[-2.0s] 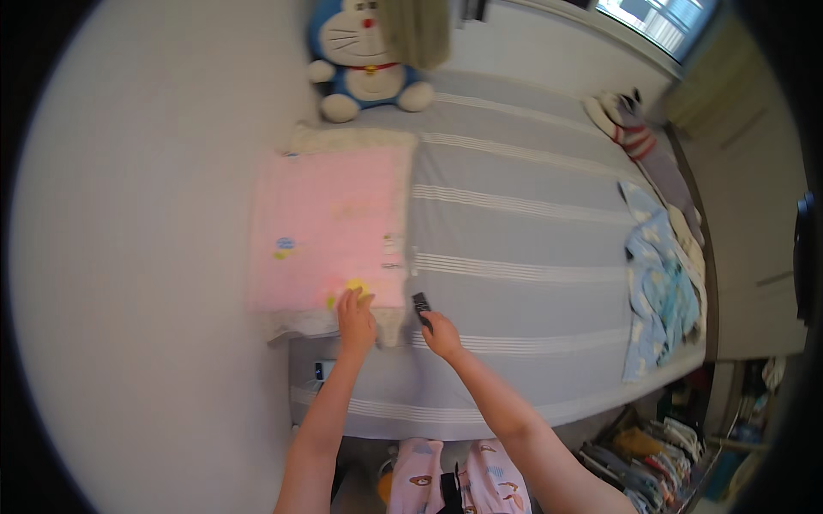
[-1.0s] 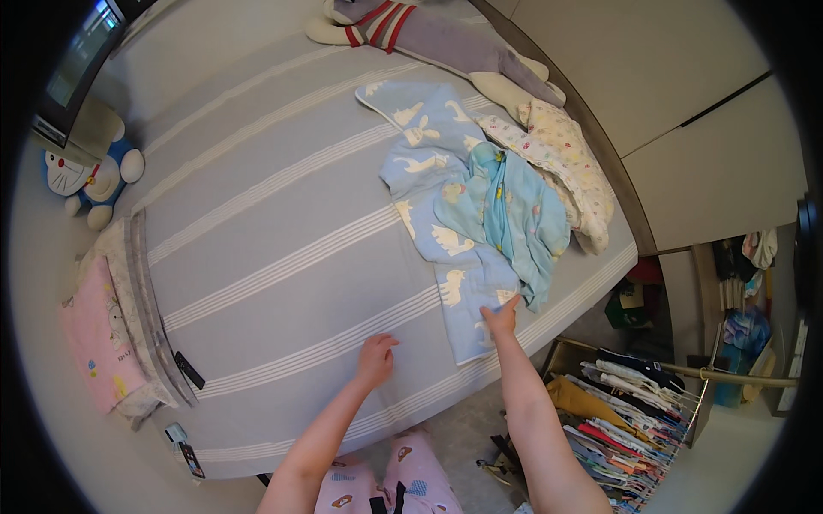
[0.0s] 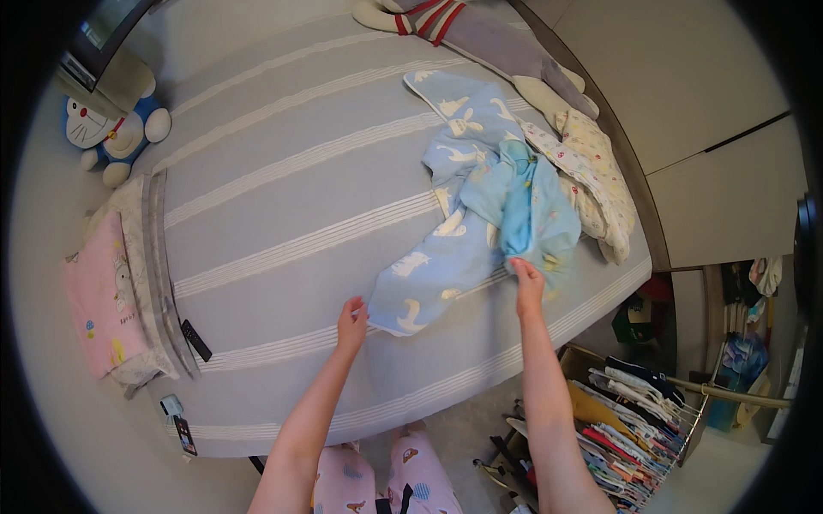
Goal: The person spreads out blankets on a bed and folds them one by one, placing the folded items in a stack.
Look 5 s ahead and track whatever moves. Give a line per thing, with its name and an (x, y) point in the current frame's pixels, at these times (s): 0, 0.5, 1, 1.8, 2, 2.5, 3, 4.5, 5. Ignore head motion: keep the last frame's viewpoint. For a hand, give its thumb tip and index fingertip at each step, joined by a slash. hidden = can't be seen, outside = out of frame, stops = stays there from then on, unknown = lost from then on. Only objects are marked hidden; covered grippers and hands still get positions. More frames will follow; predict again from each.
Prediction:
light blue duck-print cover: (521, 209) (261, 297) (269, 289) (411, 237) (408, 240) (316, 300) (233, 402) (239, 446) (263, 459)
blue blanket with white animals: (450, 206) (450, 206) (479, 190) (468, 124) stops
white mushroom-print quilt: (590, 177) (590, 177) (590, 177) (584, 190) (580, 178) (483, 210) stops
left hand: (370, 310)/(360, 299) (257, 311)/(259, 291) (302, 336)/(300, 320) (447, 267)/(448, 248) (437, 274)/(438, 255) (352, 355)/(344, 332) (208, 427)/(189, 408) (257, 442)/(247, 423) (270, 419)/(268, 405)
right hand: (516, 264)/(510, 263) (342, 368)/(337, 367) (411, 299)/(407, 277) (605, 237)/(596, 234) (607, 216)/(603, 210) (459, 300)/(451, 297) (325, 361)/(317, 339) (283, 450)/(282, 436) outside/(335, 485)

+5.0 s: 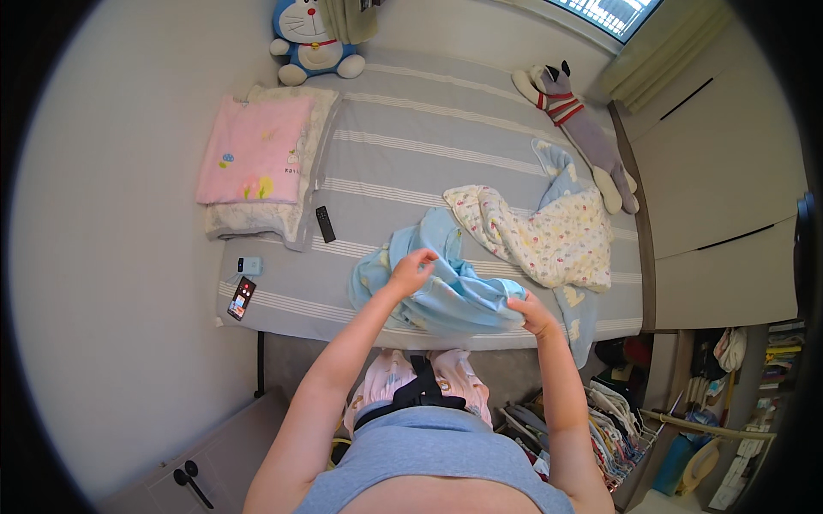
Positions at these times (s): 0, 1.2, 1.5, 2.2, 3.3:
light blue duck-print cover: (435, 280) (426, 286) (429, 288) (425, 291) (399, 275)
left hand: (434, 267)/(435, 259) (442, 274)/(435, 267) (432, 263)/(448, 261) (402, 261)/(399, 259) (427, 293)/(427, 279)
right hand: (507, 302)/(495, 291) (471, 270)/(460, 271) (478, 271)/(466, 276) (455, 277)/(450, 278) (456, 272)/(451, 269)

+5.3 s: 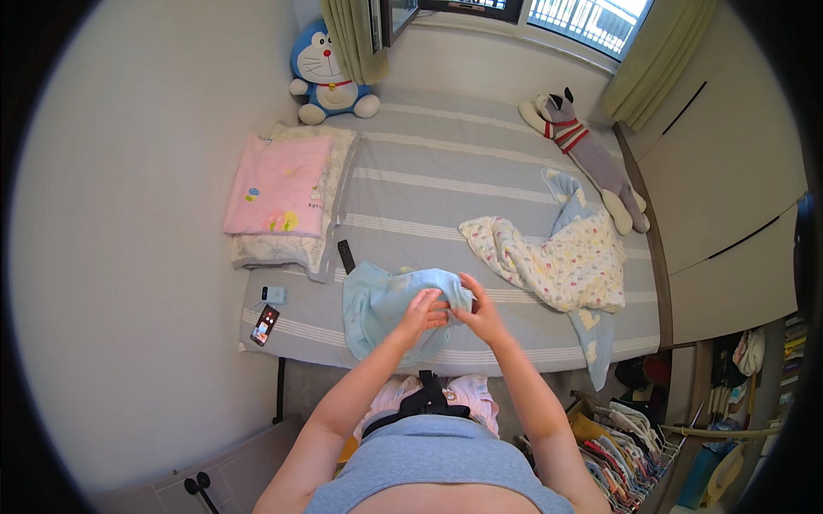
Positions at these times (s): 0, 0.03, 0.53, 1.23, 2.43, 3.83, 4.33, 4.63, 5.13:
light blue duck-print cover: (401, 306) (399, 307) (391, 309) (392, 312) (417, 320) (446, 297) (448, 296) (437, 281) (426, 291)
left hand: (440, 301)/(441, 300) (438, 297)/(442, 298) (426, 296)/(433, 293) (413, 298)/(411, 294) (382, 302)/(381, 296) (428, 307)/(423, 305) (405, 292)/(399, 289) (303, 250)/(304, 251) (413, 297)/(402, 269)
right hand: (452, 311)/(458, 275) (451, 312)/(459, 276) (442, 310)/(437, 308) (450, 299)/(446, 285) (529, 341)/(523, 338) (521, 331)/(523, 330) (538, 343)/(542, 336) (575, 308)/(578, 302) (489, 300)/(487, 308)

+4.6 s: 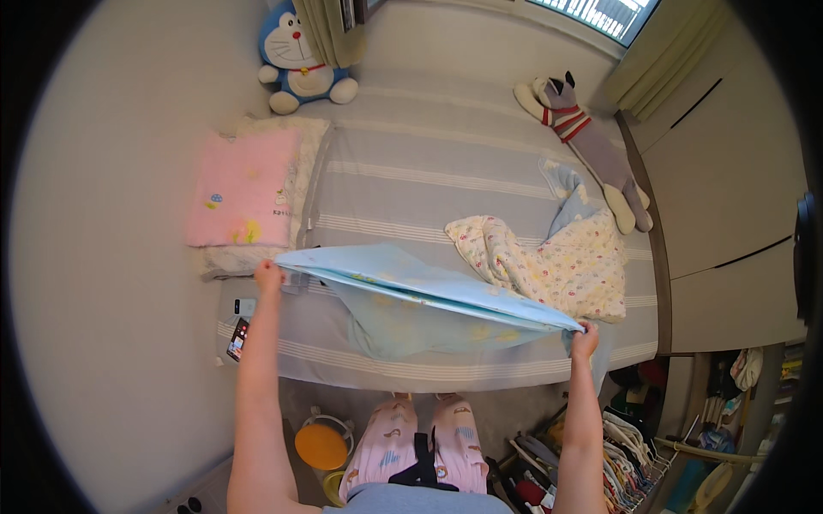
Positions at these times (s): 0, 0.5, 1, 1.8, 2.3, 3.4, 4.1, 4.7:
light blue duck-print cover: (424, 302) (411, 315) (418, 304) (453, 296) (476, 292) (454, 359) (430, 421) (493, 405)
white mushroom-print quilt: (553, 266) (553, 266) (553, 266) (587, 247) (614, 260) stops
left hand: (275, 263)/(277, 265) (395, 324)/(384, 289) (429, 326)/(431, 319) (489, 304)/(489, 298) (525, 286)/(526, 278) (248, 301)/(249, 297) (213, 336)/(215, 331) (319, 384)/(318, 371)
right hand: (578, 329)/(581, 322) (483, 324)/(481, 331) (519, 305)/(514, 308) (622, 262)/(616, 256) (561, 298)/(568, 268) (650, 328)/(652, 318) (565, 419)/(557, 407) (646, 356)/(639, 352)

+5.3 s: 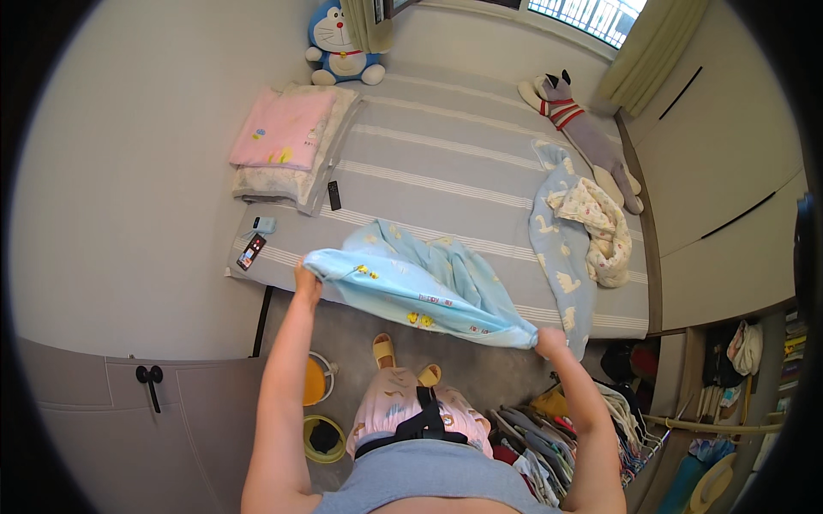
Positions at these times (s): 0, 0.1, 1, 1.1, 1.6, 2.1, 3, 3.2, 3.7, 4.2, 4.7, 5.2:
light blue duck-print cover: (422, 285) (430, 282) (440, 224) (455, 243) (437, 257) (412, 272) (443, 206) (445, 208) (433, 215) (422, 219) (427, 205) (435, 219)
left hand: (314, 255)/(318, 254) (322, 260)/(327, 258) (300, 193)/(294, 184) (341, 237)/(336, 226) (305, 152)/(299, 152) (346, 225)/(350, 222) (377, 205)/(368, 194) (361, 238)/(352, 227) (330, 258)/(326, 258) (306, 287)/(301, 287) (296, 223)/(295, 214) (308, 279)/(304, 262)
right hand: (533, 349)/(536, 332) (543, 320)/(548, 309) (585, 245)/(592, 234) (568, 274)/(568, 266) (578, 224)/(576, 217) (495, 274)/(490, 260) (488, 225)/(501, 214) (476, 267)/(488, 260) (482, 319)/(481, 329) (514, 326)/(519, 326) (554, 273)/(553, 272) (523, 319)/(538, 318)

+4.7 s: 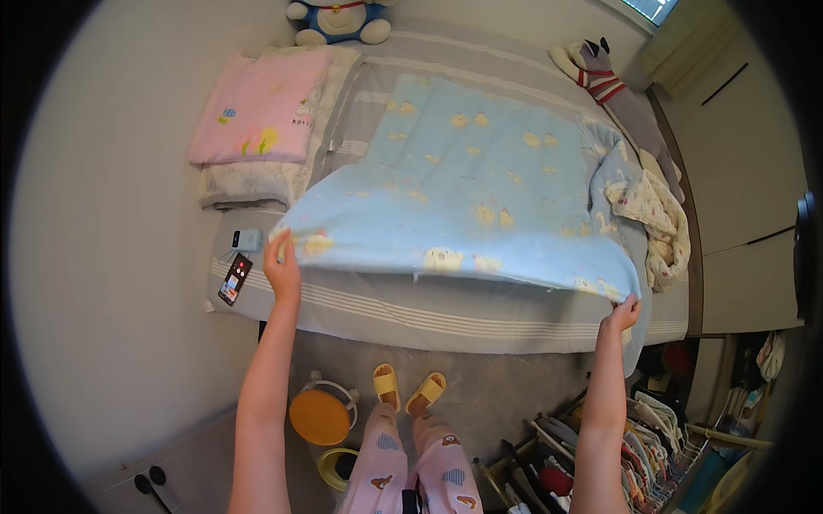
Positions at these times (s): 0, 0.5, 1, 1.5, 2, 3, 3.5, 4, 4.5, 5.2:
light blue duck-print cover: (469, 199) (473, 213) (477, 226) (475, 219) (475, 219) (475, 219) (475, 219) (475, 219) (475, 219) (509, 209)
blue blanket with white animals: (613, 180) (613, 180) (613, 180) (613, 180) (613, 180) (613, 180) (613, 180) (613, 180) (613, 180) (653, 191)
white mushroom-print quilt: (652, 218) (652, 218) (652, 218) (652, 218) (652, 218) (653, 218) (632, 175) (450, 201) (460, 214) (460, 214)
left hand: (294, 248)/(291, 234) (318, 312)/(310, 289) (361, 310)/(364, 291) (403, 326)/(416, 308) (481, 292)/(484, 284) (646, 246)/(636, 232) (635, 177)/(639, 175) (430, 217)/(416, 204) (564, 237)/(562, 220) (571, 229)/(574, 222)
right hand: (633, 295)/(632, 294) (585, 339)/(598, 336) (583, 347)/(593, 341) (568, 356)/(583, 355) (583, 307)/(591, 297) (687, 247)/(689, 244) (667, 204)/(672, 183) (511, 250)/(517, 226) (592, 270)/(593, 261) (606, 243)/(607, 232)

